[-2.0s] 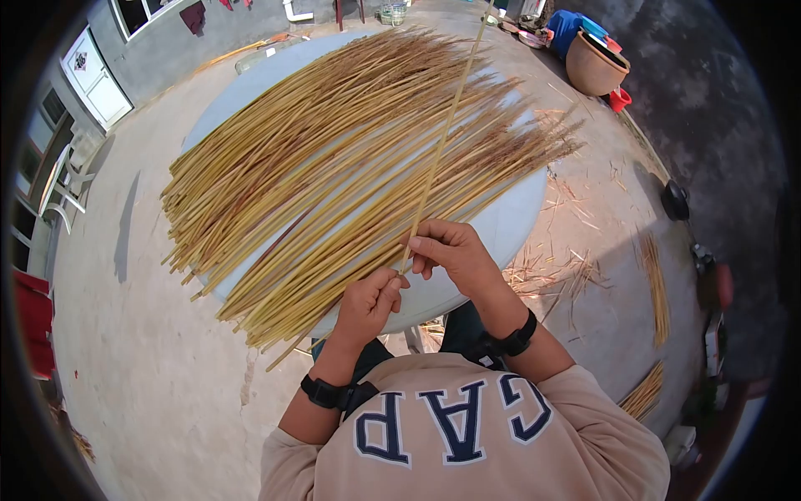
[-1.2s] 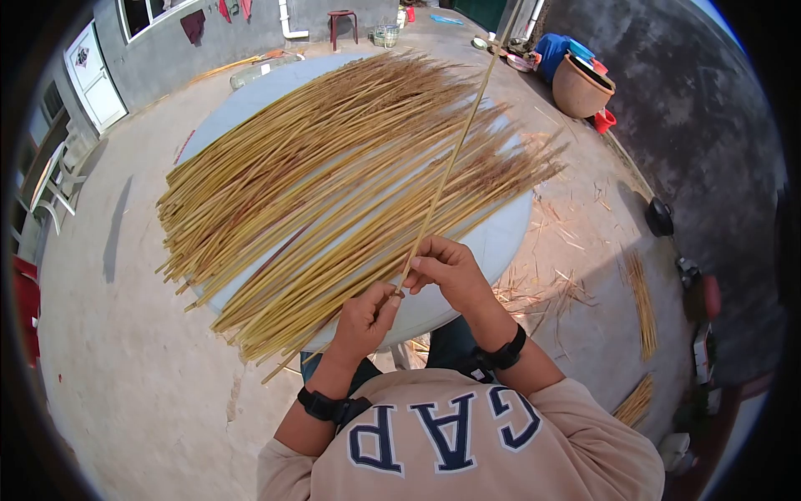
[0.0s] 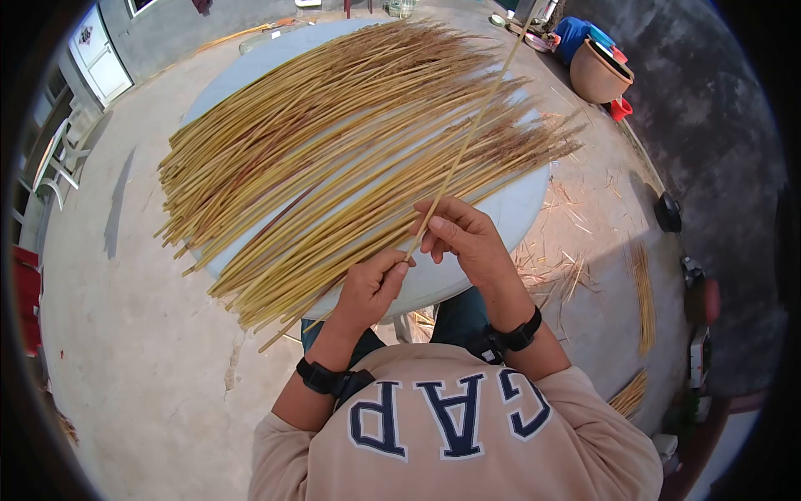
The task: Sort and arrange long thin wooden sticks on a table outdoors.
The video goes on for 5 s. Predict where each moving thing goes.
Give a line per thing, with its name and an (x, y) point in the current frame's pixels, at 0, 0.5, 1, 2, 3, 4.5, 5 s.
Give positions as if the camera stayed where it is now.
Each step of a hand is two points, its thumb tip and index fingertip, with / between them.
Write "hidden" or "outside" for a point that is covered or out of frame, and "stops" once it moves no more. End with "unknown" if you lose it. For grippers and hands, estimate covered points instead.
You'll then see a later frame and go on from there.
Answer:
long thin yellow stalk: (472, 135) (579, 162) (539, 122) (353, 138) (314, 154) hidden hidden
long yellow stalk with brown tip: hidden hidden hidden hidden hidden (341, 120) (347, 143)
left hand: (403, 265)/(408, 268) (404, 267)/(405, 270) (408, 278)/(410, 269) (242, 265)/(257, 279) (189, 268)/(187, 268) (171, 283)/(167, 281) (156, 293)/(171, 318)
right hand: (440, 214)/(427, 209) (454, 222)/(446, 219) (429, 240)/(421, 239) (418, 258)/(416, 252) (406, 254)/(400, 245) (418, 230)/(420, 226) (425, 222)/(426, 216)

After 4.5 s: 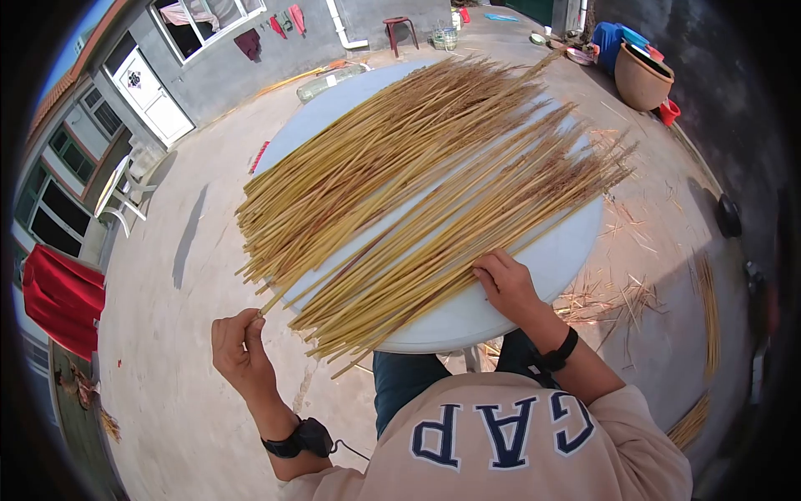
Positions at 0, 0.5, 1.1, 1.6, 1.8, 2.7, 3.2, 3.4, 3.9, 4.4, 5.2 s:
long yellow stalk with brown tip: (403, 179) (411, 197) (491, 251) (527, 239) (543, 236) (528, 255) (510, 256) (489, 256) hidden hidden hidden
left hand: (259, 317)/(256, 316) (244, 324)/(256, 345) (353, 325)/(364, 355) (423, 344)/(424, 357) (434, 347)/(432, 354) (444, 373)/(446, 343) (390, 357)/(387, 356) (335, 345)/(331, 343) (335, 278)/(332, 268) (356, 257)/(348, 255) (290, 283)/(288, 278)
right hand: (480, 271)/(481, 267) (486, 263)/(486, 258) (495, 254)/(481, 248) (520, 241)/(507, 251) (535, 241)/(521, 249) (521, 258)/(508, 262) (506, 259)/(491, 263) (511, 249)/(498, 257) (492, 268)/(488, 267) stops

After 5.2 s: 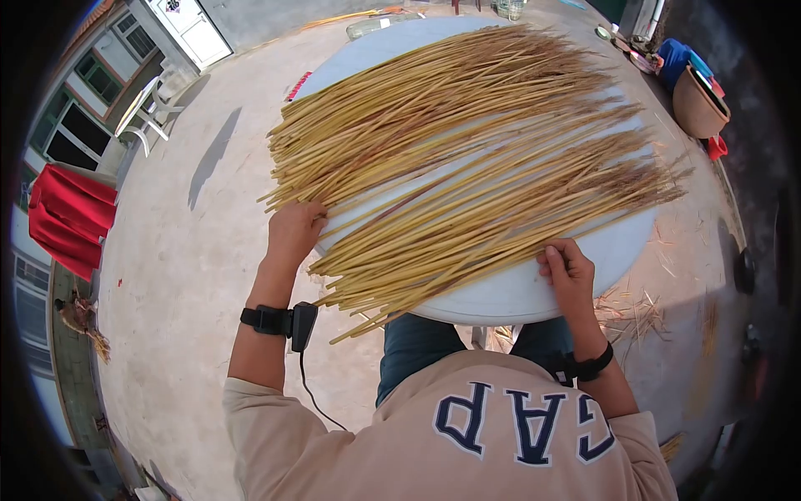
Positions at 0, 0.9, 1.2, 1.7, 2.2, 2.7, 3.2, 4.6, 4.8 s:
long yellow stalk with dry sheath: (419, 148) (449, 119) (514, 127) (661, 186) (688, 142) (612, 80) (637, 110) (646, 139) (679, 166)
left hand: (323, 219)/(322, 214) (312, 220)/(309, 225) (389, 253)/(391, 262) (545, 278)/(539, 271) (605, 248)/(600, 241) (590, 215)/(590, 216) (594, 219)/(595, 225) (596, 228)/(592, 242) (597, 243)/(591, 254)
right hand: (552, 250)/(547, 248) (555, 253)/(553, 253) (552, 254)/(550, 251) (593, 260)/(583, 257) (631, 225)/(628, 224) (622, 225)/(617, 218) (691, 231)/(678, 224) (689, 233)/(674, 218) (628, 231)/(620, 226)

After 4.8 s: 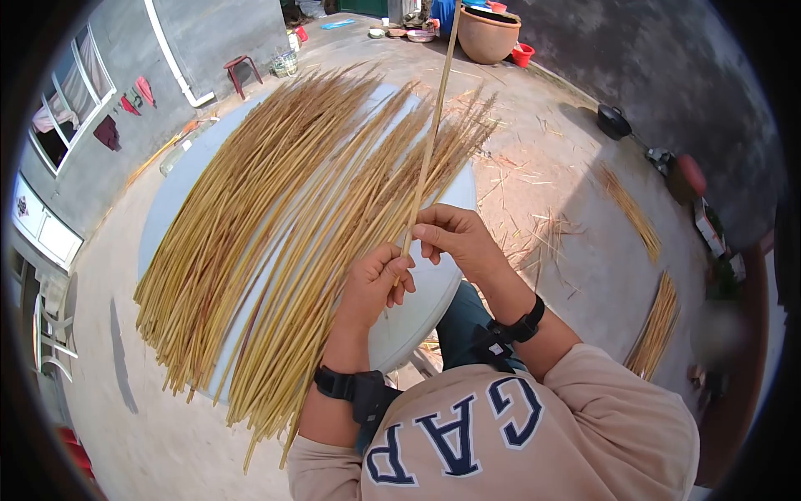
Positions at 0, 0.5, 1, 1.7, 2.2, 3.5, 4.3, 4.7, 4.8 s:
long yellow stalk with dry sheath: (434, 125) (452, 127) (424, 119) (388, 90) (349, 115) (286, 139) (273, 152) (315, 141) (314, 142)
long tan husk strip: hidden hidden (484, 159) (433, 107) (394, 105) hidden hidden hidden hidden
left hand: (402, 256)/(407, 266) (414, 265)/(406, 270) (405, 258)/(406, 262) (406, 257)/(410, 261) (384, 247)/(394, 250) (383, 249)/(394, 245) (367, 248)/(370, 242) (375, 248)/(376, 252) (375, 249)/(376, 254)
right hand: (419, 226)/(413, 225) (423, 235)/(420, 238) (420, 231)/(412, 231) (412, 230)/(413, 235) (425, 234)/(430, 242) (436, 237)/(428, 240) (400, 277)/(395, 287) stops

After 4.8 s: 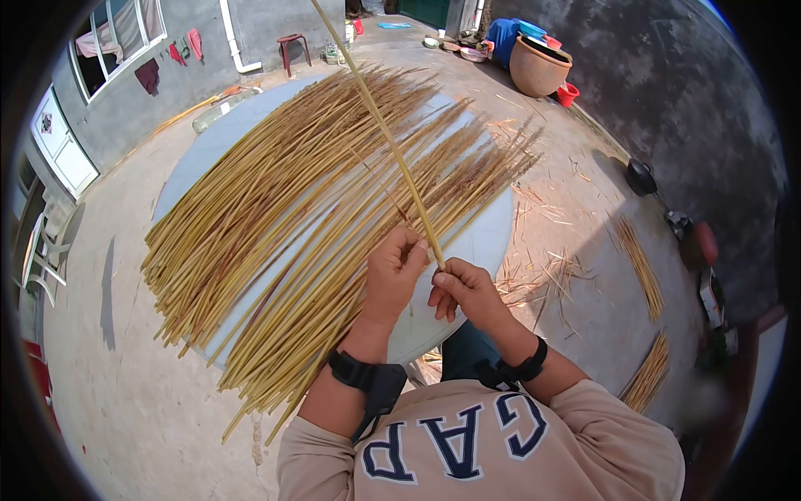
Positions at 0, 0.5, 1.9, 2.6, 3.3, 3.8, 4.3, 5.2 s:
long yellow stalk with dry sheath: (386, 129) (592, 112) (473, 128) (349, 155) (405, 165) (402, 172) stops
thin reddish husk sliver: (386, 192) (459, 245) hidden hidden hidden hidden hidden hidden
left hand: (423, 244)/(422, 250) (456, 276)/(461, 285) (427, 251)/(428, 229) (428, 244)/(424, 238) (441, 256)/(441, 246) (434, 247)/(440, 234) stops
right hand: (437, 277)/(434, 286) (536, 216)/(522, 223) (472, 251)/(462, 265) (438, 291)/(438, 292) (445, 292)/(440, 297) (438, 289)/(437, 291) (440, 291)/(434, 295) (442, 290)/(436, 287)

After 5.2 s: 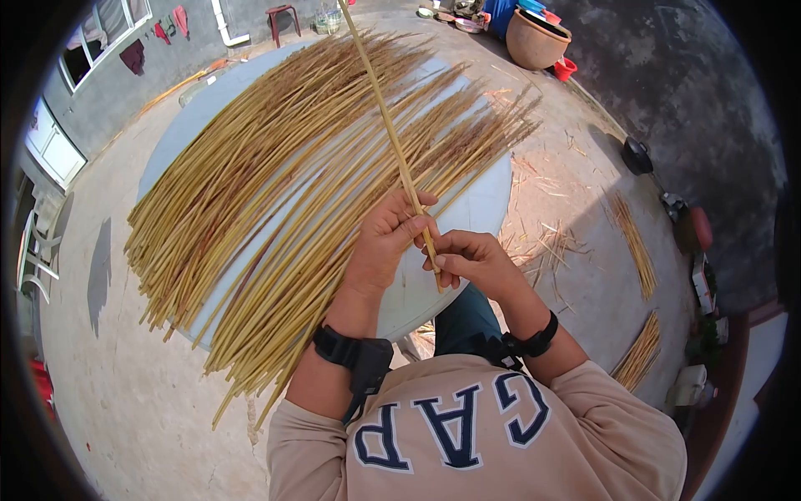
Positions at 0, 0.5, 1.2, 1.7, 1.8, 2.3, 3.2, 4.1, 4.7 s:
long yellow stalk with dry sheath: (392, 132) (336, 121) (311, 132) (362, 135) (371, 141) (367, 144) (348, 141) (434, 132) (482, 120)
short pale husk scrap: hidden hidden hidden hidden hidden hidden hidden (416, 212) (456, 275)
left hand: (425, 216)/(431, 201) (407, 201)/(411, 201) (393, 194)/(401, 194) (400, 197)/(412, 197) (403, 198)/(414, 198) (405, 201)/(416, 201) (394, 195)/(405, 194) (440, 229)/(438, 227) (466, 274)/(471, 269)
right hand: (438, 259)/(431, 256) (442, 249)/(441, 251) (562, 178)/(542, 172) (443, 253)/(436, 252) (442, 256)/(435, 255) (442, 248)/(438, 249) (474, 221)/(456, 229) (451, 231)/(440, 228) (496, 189)/(480, 193)

